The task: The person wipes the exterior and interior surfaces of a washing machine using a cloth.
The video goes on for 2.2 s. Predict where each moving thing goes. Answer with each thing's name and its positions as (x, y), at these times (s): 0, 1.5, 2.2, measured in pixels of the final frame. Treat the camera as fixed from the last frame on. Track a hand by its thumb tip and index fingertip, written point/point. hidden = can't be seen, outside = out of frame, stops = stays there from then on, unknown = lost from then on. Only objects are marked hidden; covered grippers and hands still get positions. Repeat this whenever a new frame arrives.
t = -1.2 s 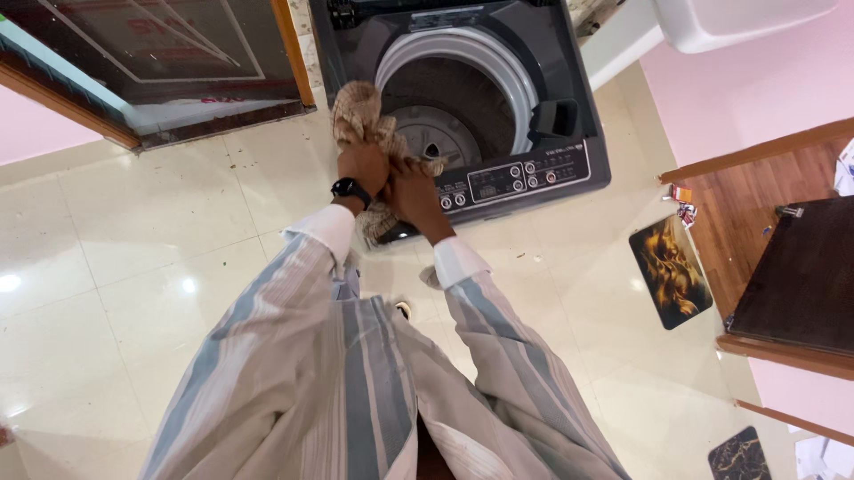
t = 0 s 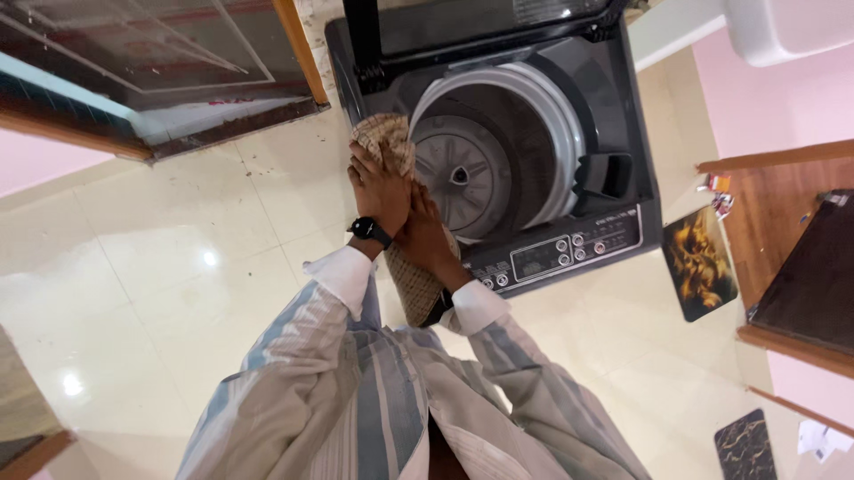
beige checked cloth: (403, 213) (482, 280) (493, 273)
left hand: (409, 174)/(380, 140) (452, 293)/(457, 263) (453, 280)/(457, 252)
right hand: (389, 226)/(400, 188) (477, 298)/(497, 278) (468, 273)/(496, 253)

